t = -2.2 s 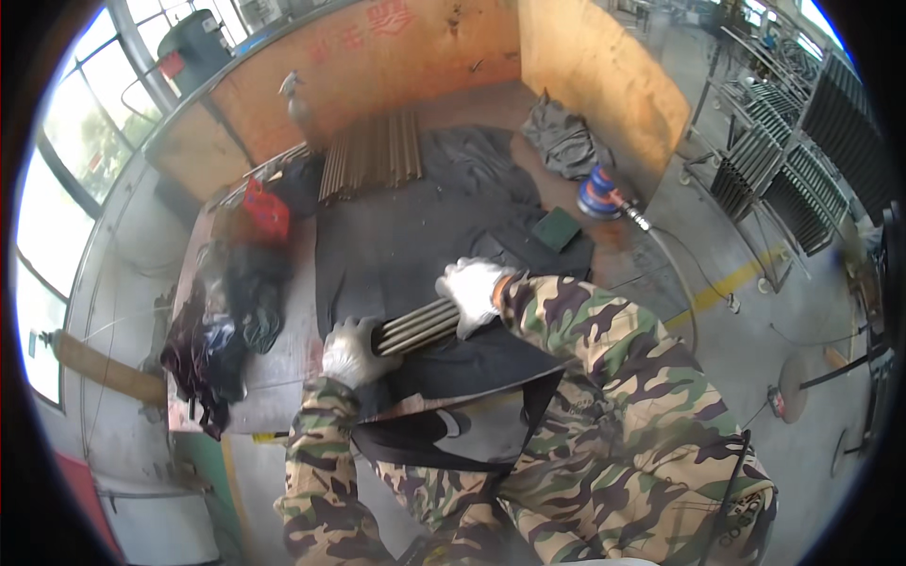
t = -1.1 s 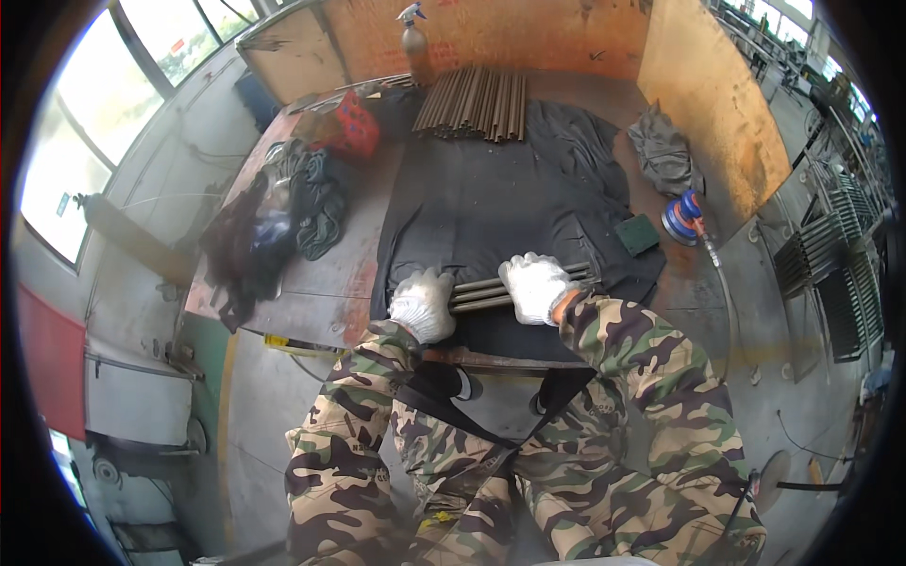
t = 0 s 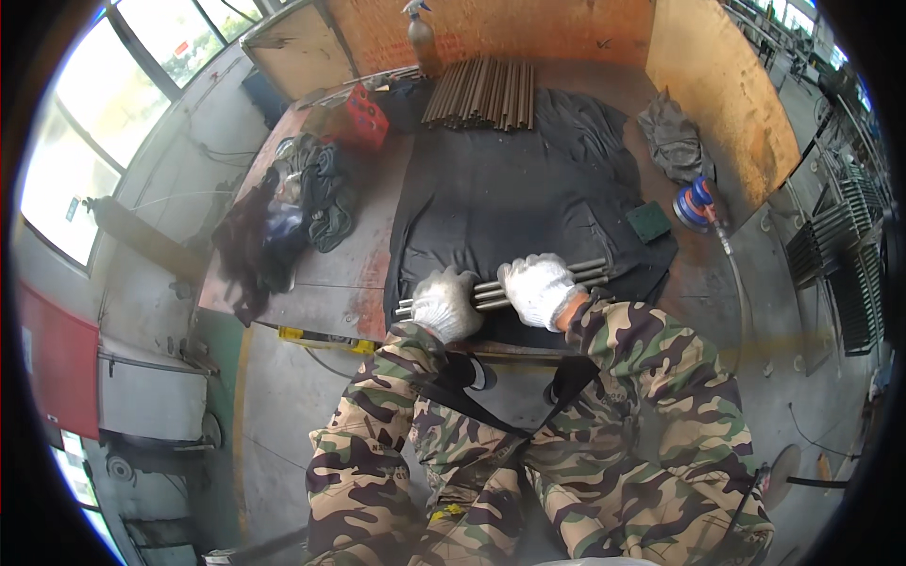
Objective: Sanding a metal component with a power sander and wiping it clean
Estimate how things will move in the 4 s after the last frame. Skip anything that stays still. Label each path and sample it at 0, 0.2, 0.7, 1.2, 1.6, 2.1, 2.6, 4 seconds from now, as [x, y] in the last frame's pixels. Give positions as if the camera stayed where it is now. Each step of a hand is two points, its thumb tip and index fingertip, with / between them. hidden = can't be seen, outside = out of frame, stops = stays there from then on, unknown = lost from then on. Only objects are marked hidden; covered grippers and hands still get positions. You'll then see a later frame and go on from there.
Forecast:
bundle of metal tubes: [503, 291] [500, 292] [464, 314] [623, 201] [665, 185] [566, 252] [522, 256] [544, 256]
left hand: [470, 302]/[468, 286] [470, 304]/[465, 289] [448, 308]/[445, 288] [456, 326]/[432, 278] [470, 320]/[445, 269] [495, 285]/[478, 272] [449, 272]/[447, 258] [505, 285]/[478, 226]
right hand: [519, 293]/[515, 277] [521, 294]/[515, 279] [508, 321]/[503, 298] [587, 241]/[594, 228] [617, 232]/[623, 220] [517, 260]/[521, 253] [527, 289]/[519, 283] [666, 203]/[665, 174]

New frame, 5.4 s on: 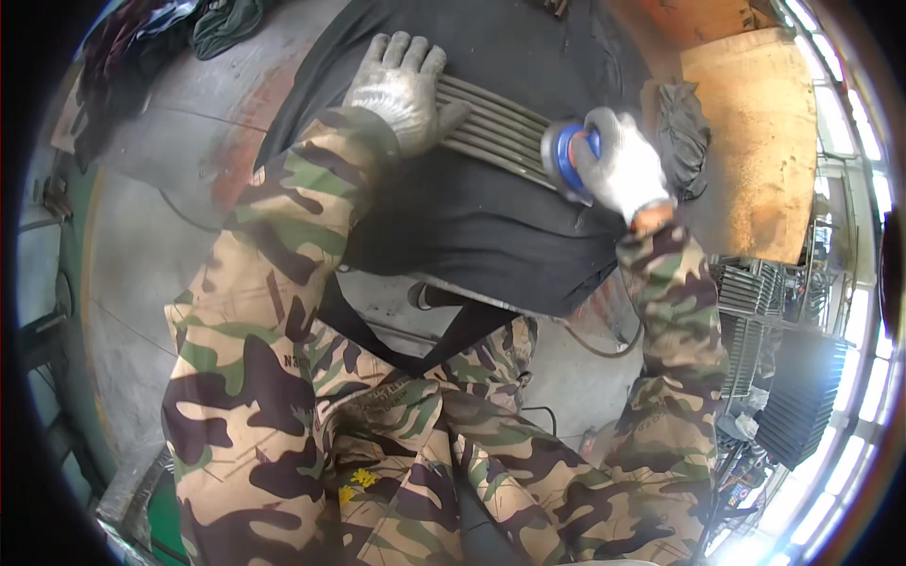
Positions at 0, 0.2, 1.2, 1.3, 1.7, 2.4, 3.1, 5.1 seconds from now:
blue pneumatic sander: [571, 156] [596, 151] [571, 165] [587, 155] [587, 156] [580, 177] [582, 141] [543, 131]
left hand: [462, 104]/[443, 50] [466, 104]/[446, 49] [462, 109]/[450, 52] [467, 106]/[457, 53] [462, 102]/[453, 52] [464, 110]/[455, 54] [478, 106]/[457, 49] [480, 77]/[470, 43]
right hand: [584, 145]/[594, 128] [594, 142]/[604, 123] [577, 169]/[591, 129] [585, 166]/[599, 128] [586, 171]/[598, 131] [581, 191]/[588, 147] [581, 136]/[591, 117] [554, 107]/[566, 98]

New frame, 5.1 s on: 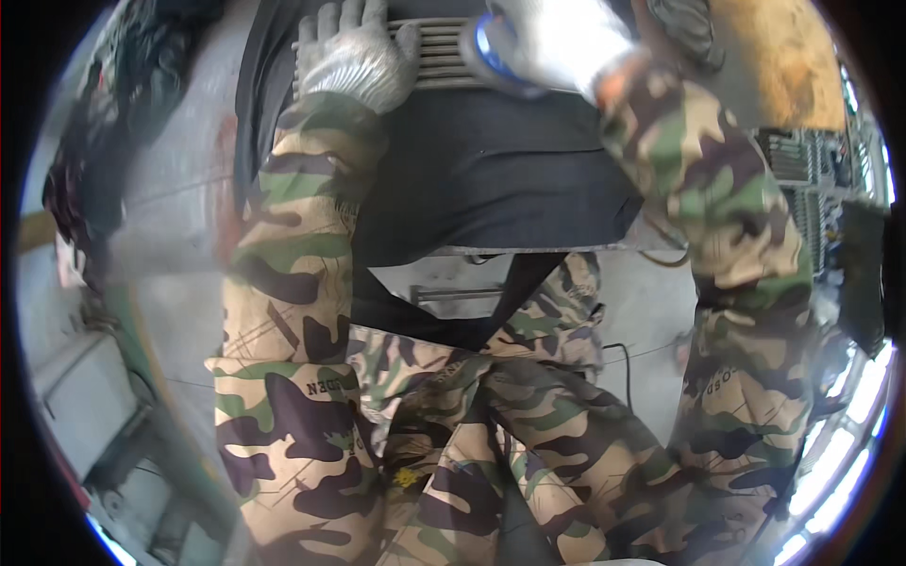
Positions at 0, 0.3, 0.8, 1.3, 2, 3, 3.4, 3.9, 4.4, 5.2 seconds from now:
blue pneumatic sander: [500, 52] [531, 49] [559, 68] [551, 43] [547, 59] [499, 33] [511, 46] [475, 60] [486, 42] [476, 25]
left hand: [408, 29]/[380, 1] [399, 29]/[371, 3] [397, 30]/outside [395, 30]/outside [409, 21]/outside [408, 19]/outside [408, 14]/outside [382, 31]/outside [380, 24]/outside [377, 34]/outside
right hand: [500, 22]/[509, 6] [535, 28]/[544, 13] [557, 37]/[563, 23] [559, 27]/[566, 13] [548, 30]/[554, 13] [500, 8]/outside [514, 17]/[524, 5] [485, 27]/[498, 13] [484, 16]/[495, 2] outside

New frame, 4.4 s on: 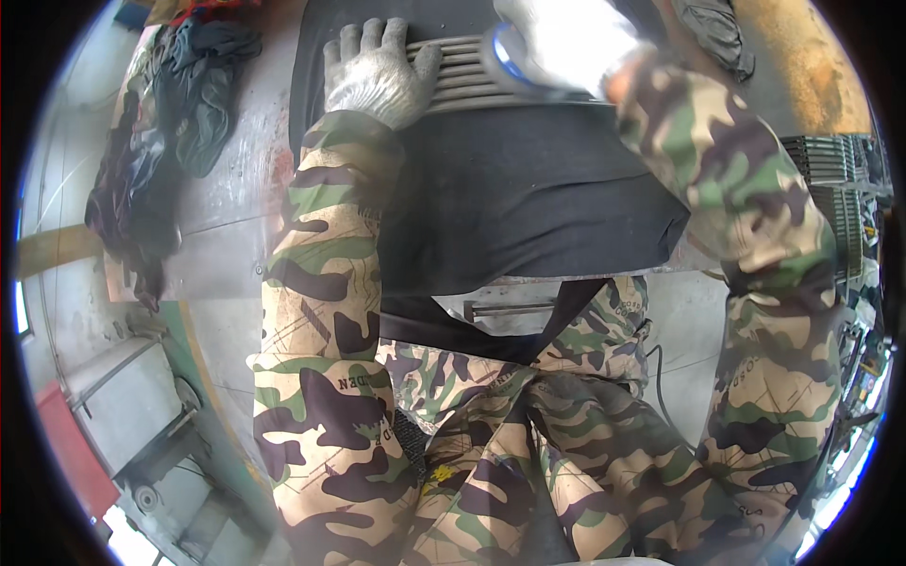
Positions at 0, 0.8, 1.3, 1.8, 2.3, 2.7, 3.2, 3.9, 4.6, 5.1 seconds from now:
blue pneumatic sander: [518, 57] [507, 42] [512, 71] [506, 68] [499, 53] [512, 57] [494, 56] [565, 49] [595, 87] [597, 67]
left hand: [423, 49]/[397, 20] [422, 58]/[396, 27] [435, 59]/[407, 26] [416, 67]/[394, 39] [410, 71]/[389, 41] [415, 74]/[392, 44] [423, 67]/[400, 36] [417, 62]/[396, 34] [406, 59]/[389, 26] [420, 58]/[398, 20]
right hand: [511, 33]/[518, 18] [500, 16]/[510, 5] [514, 36]/[522, 20] [505, 41]/[514, 26] [495, 29]/[502, 18] [512, 30]/[519, 18] [495, 25]/[497, 20] [565, 25]/[567, 10] [601, 66]/[600, 46] [604, 54]/[602, 32]

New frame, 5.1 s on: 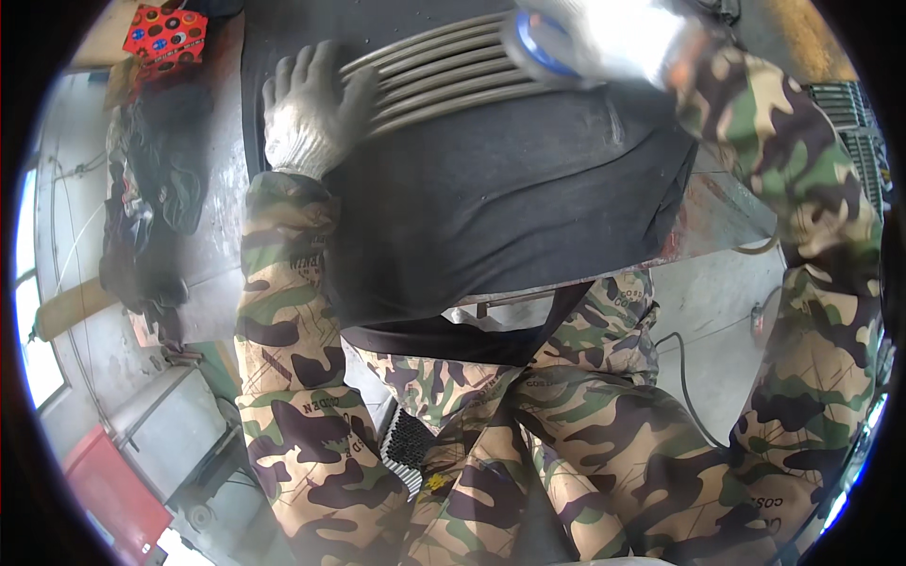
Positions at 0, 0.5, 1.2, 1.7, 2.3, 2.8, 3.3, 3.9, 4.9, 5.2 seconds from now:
blue pneumatic sander: [542, 42] [543, 40] [547, 76] [506, 74] [487, 74] [460, 60] hidden hidden [492, 53] [476, 54]
left hand: [360, 76]/[331, 42] [371, 69]/[345, 35] [377, 89]/[346, 50] [383, 104]/[355, 65] [376, 91]/[344, 61] [382, 94]/[357, 62] [345, 116]/[323, 86] [358, 111]/[337, 74] [383, 119]/[357, 85] [387, 90]/[357, 61]
right hand: [547, 26]/[540, 1] [551, 25]/[549, 1] [547, 63]/[538, 37] [506, 59]/[504, 37] [485, 60]/[472, 41] [554, 61]/[527, 32] [407, 84]/[404, 76] [410, 60]/[419, 55] [445, 59]/[434, 37] [464, 50]/[451, 25]

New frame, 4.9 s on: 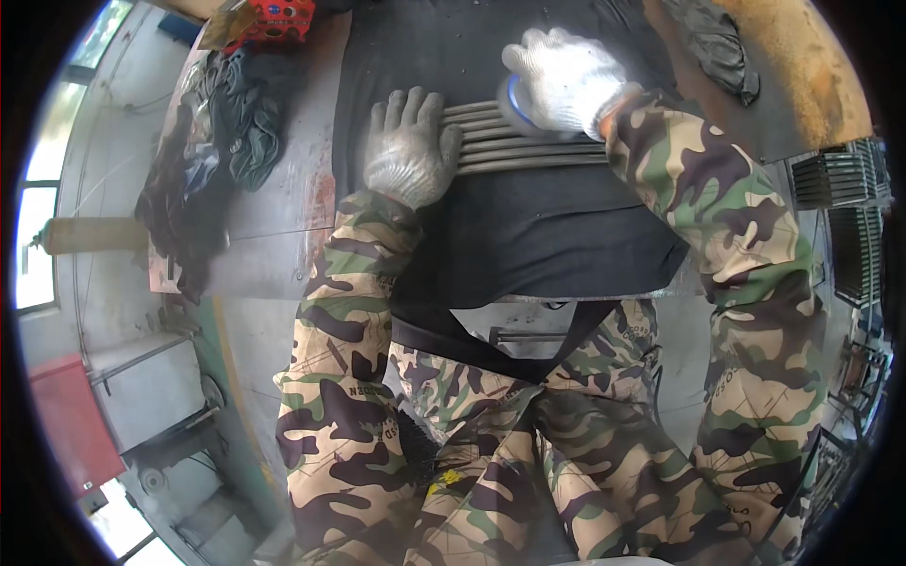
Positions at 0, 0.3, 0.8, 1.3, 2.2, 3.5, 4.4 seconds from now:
blue pneumatic sander: [529, 102] [517, 101] [491, 137] [546, 98] [573, 138] [570, 110] [593, 110]
left hand: [428, 145]/[409, 111] [435, 121]/[412, 90] [433, 131]/[409, 100] [436, 126]/[409, 96] [429, 125]/[406, 91] [444, 134]/[418, 99] [451, 150]/[431, 111]
right hand: [490, 101]/[483, 81] [508, 95]/[500, 73] [486, 106]/[481, 89] [537, 83]/[541, 69] [578, 124]/[581, 107] [563, 81]/[561, 63] [591, 93]/[589, 79]

